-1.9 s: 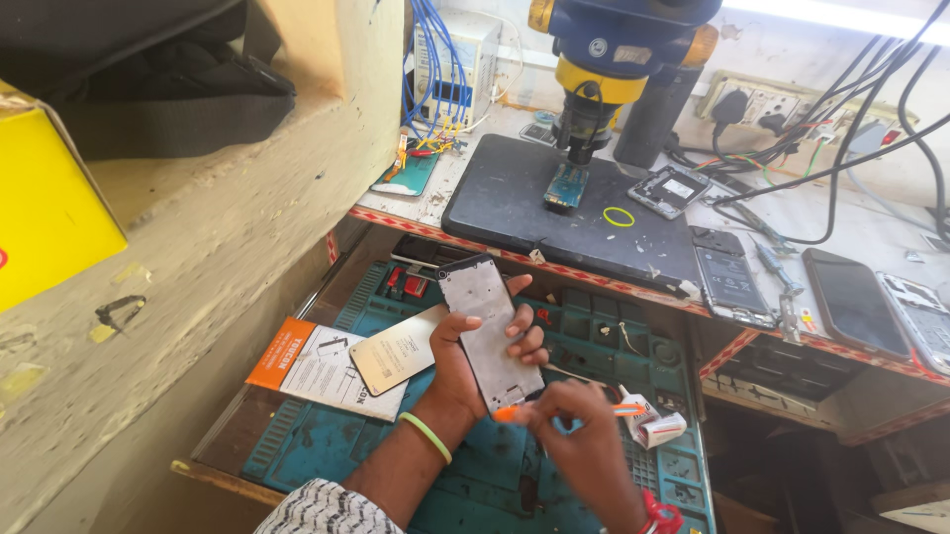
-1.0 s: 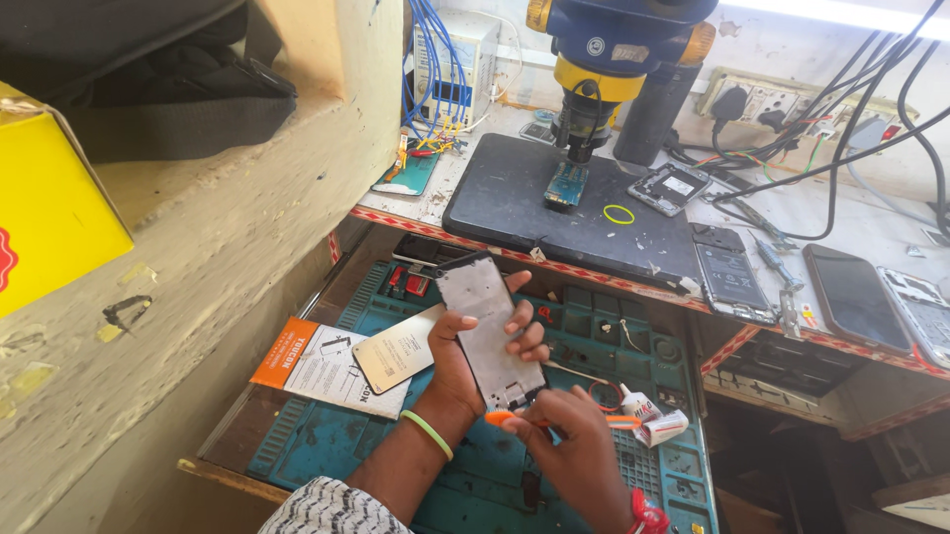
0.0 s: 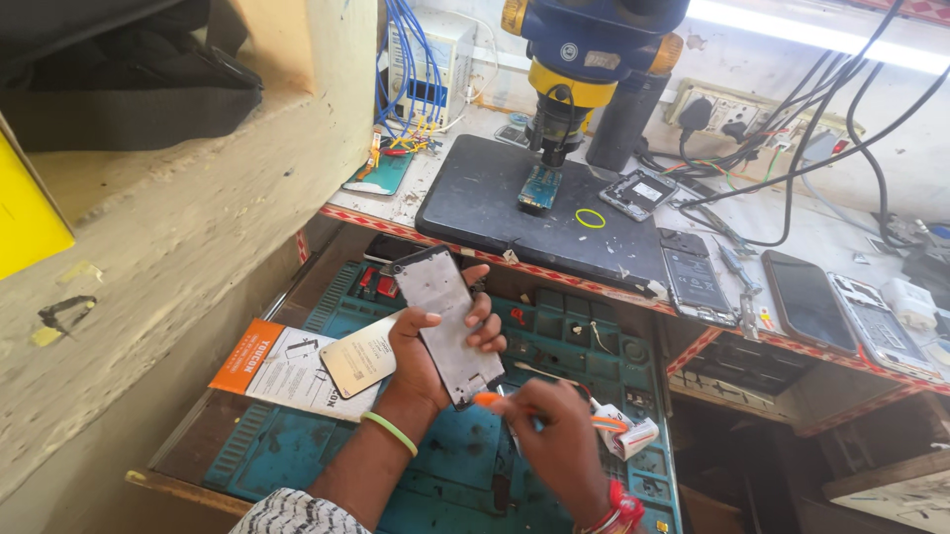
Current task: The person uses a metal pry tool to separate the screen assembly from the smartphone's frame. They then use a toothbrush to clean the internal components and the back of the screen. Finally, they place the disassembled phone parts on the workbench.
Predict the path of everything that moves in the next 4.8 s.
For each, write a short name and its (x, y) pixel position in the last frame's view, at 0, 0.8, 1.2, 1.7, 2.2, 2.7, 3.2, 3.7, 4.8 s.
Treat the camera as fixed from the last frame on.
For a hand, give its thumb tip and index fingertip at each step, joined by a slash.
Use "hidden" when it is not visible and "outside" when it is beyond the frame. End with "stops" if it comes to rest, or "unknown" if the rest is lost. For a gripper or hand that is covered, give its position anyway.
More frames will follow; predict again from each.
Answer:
orange and blue toothbrush: (555, 412) (538, 422) (558, 407) (572, 401) (565, 414) (546, 419) (546, 423) (585, 409) (548, 438)
left hand: (428, 320)/(484, 271) (438, 320)/(494, 275) (442, 324)/(492, 272) (440, 320)/(479, 277) (437, 329)/(484, 283) (435, 332)/(494, 286) (438, 332)/(493, 285) (424, 327)/(476, 272) (437, 297)/(487, 277)
right hand: (497, 406)/(513, 410) (485, 417)/(502, 423) (506, 399)/(521, 402) (525, 398)/(520, 358) (499, 394)/(510, 389) (500, 412)/(502, 409) (489, 414)/(494, 405) (527, 387)/(529, 381) (483, 439)/(486, 419)

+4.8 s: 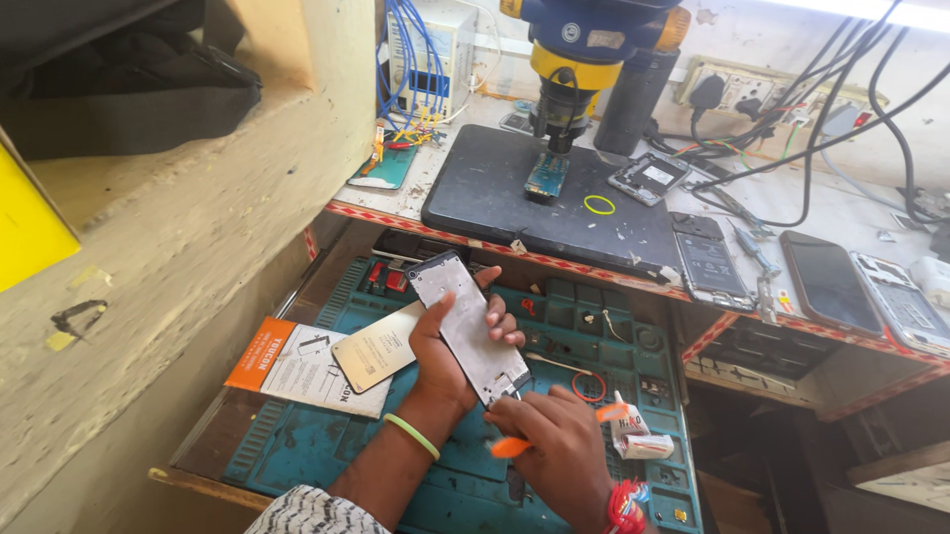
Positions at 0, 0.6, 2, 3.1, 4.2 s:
opened smartphone chassis with battery: (468, 329) (476, 331) (459, 327) (451, 319) (508, 379)
orange and blue toothbrush: (561, 430) (573, 427) (589, 424) (579, 418) (585, 301)
left hand: (446, 293)/(496, 271) (447, 277)/(524, 283) (433, 305)/(499, 262) (428, 320)/(481, 257) (492, 368)/(568, 359)
right hand: (496, 432)/(498, 412) (510, 424)/(503, 408) (515, 402)/(526, 387) (532, 379)/(535, 364) (535, 313)/(528, 294)

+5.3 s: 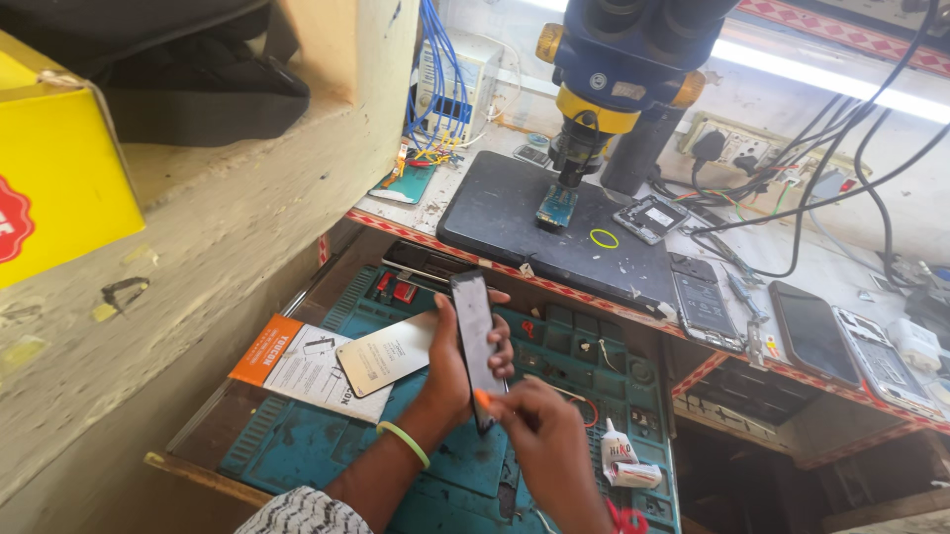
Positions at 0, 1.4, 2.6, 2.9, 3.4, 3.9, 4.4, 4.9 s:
opened smartphone chassis with battery: (478, 349) (532, 337) (526, 351) (498, 338) (482, 332) (477, 328) (474, 327) (506, 342)
orange and blue toothbrush: (546, 452) (566, 481) (566, 481) (566, 481) (604, 441) (570, 396) (573, 448) (553, 465)
left hand: (432, 295)/(502, 299) (506, 310)/(521, 294) (468, 294)/(546, 311) (444, 290)/(529, 305) (428, 287)/(510, 295) (415, 291)/(500, 285) (409, 293)/(489, 286) (465, 290)/(536, 301)
right hand: (495, 410)/(495, 409) (559, 384)/(542, 371) (547, 413)/(532, 398) (554, 457)/(571, 427) (651, 482)/(651, 462) (592, 447)/(576, 410) (586, 487)/(582, 444) (589, 490)/(580, 476)

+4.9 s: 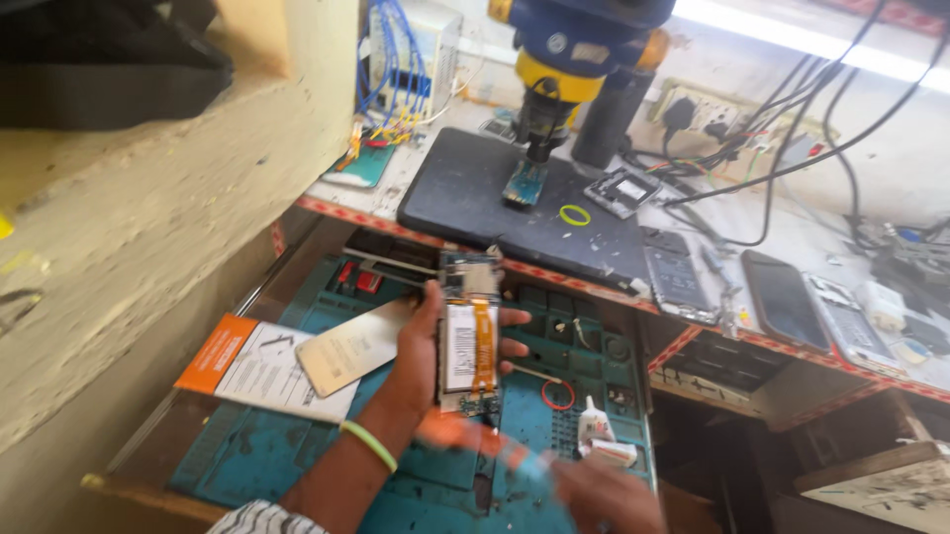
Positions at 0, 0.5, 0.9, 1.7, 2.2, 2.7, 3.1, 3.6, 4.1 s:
opened smartphone chassis with battery: (469, 332) (486, 361) (488, 369) (478, 336) (465, 337) (461, 330) (463, 327) (439, 323) (440, 321)
orange and blue toothbrush: (520, 457) (593, 336) (581, 320) (508, 322) (543, 326) (576, 324) (546, 344) (544, 408) (515, 441)
left hand: (422, 280)/(499, 287) (453, 293)/(536, 320) (462, 297)/(543, 329) (434, 286)/(512, 302) (414, 290)/(493, 278) (407, 283)/(487, 268) (407, 282)/(486, 277) (375, 280)/(461, 263) (371, 284)/(458, 263)
right hand: (561, 476)/(552, 463) (620, 369)/(620, 331) (619, 352)/(605, 328) (549, 381)/(546, 325) (569, 371)/(579, 329) (598, 366)/(607, 324) (573, 393)/(579, 348) (572, 432)/(561, 394) (574, 414)/(571, 377)

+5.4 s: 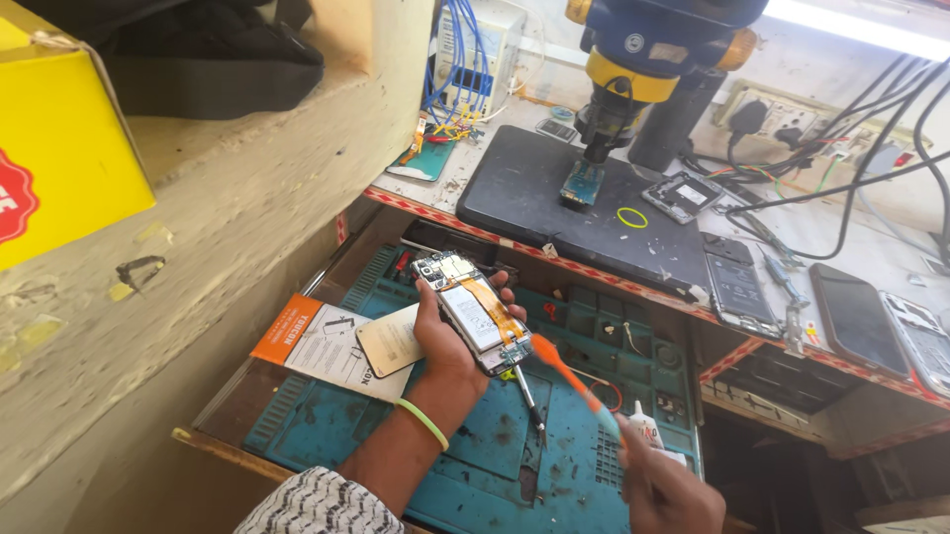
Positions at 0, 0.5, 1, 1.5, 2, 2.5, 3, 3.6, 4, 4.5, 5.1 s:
opened smartphone chassis with battery: (473, 311) (470, 310) (469, 313) (476, 316) (497, 304) (521, 317) (523, 315) (517, 317) (517, 314) (516, 315) (506, 312)
orange and blue toothbrush: (606, 418) (565, 430) (563, 423) (565, 429) (627, 403) (600, 426) (602, 418) (606, 411) (615, 433) (608, 416) (602, 407)
left hand: (414, 283)/(486, 270) (407, 286)/(478, 276) (411, 291)/(482, 284) (414, 291)/(487, 287) (429, 265)/(508, 240) (471, 263)/(543, 269) (472, 264)/(536, 271) (466, 265)/(536, 270) (462, 262)/(538, 262) (463, 264)/(538, 261) (452, 268)/(519, 262)
right hand: (626, 460)/(623, 424) (589, 477)/(589, 441) (593, 476)/(585, 435) (583, 480)/(584, 440) (657, 453)/(640, 425) (642, 448)/(626, 419) (635, 438)/(622, 410) (648, 433)/(629, 403) (648, 451)/(637, 418) (636, 431)/(625, 406) (632, 432)/(624, 403)

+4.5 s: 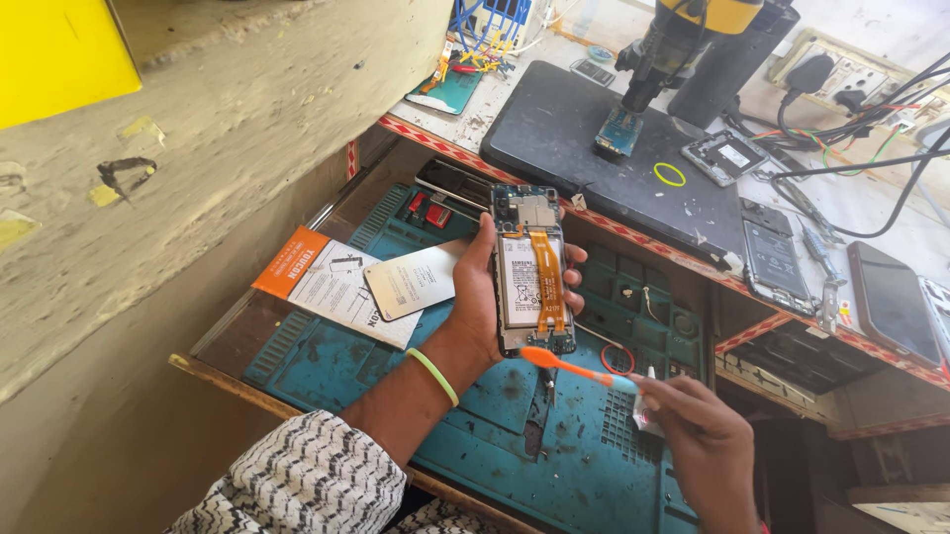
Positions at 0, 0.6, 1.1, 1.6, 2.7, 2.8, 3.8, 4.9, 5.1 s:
opened smartphone chassis with battery: (531, 270) (522, 266) (522, 271) (518, 268) (558, 284) (611, 251) (694, 186) stops
orange and blue toothbrush: (620, 384) (614, 375) (663, 371) (628, 360) (548, 446) stops
dark phone back frame: (775, 255) (775, 255) (775, 255) (775, 255) (775, 255) (775, 255) (775, 255) (806, 235) (839, 244)
left hand: (480, 208)/(563, 212) (466, 212)/(541, 212) (464, 216)/(538, 218) (462, 215)/(548, 228) (496, 229)/(588, 246) (506, 229)/(589, 246) (503, 227)/(566, 231) (507, 230)/(569, 237) (561, 264)/(610, 266)
right hand: (646, 402)/(638, 375) (641, 402)/(637, 372) (683, 400)/(684, 367) (661, 393)/(656, 372) (609, 332)/(587, 312) (655, 309)/(633, 286) (770, 269)/(820, 249) (819, 251)/(822, 234) (855, 305)/(866, 283)

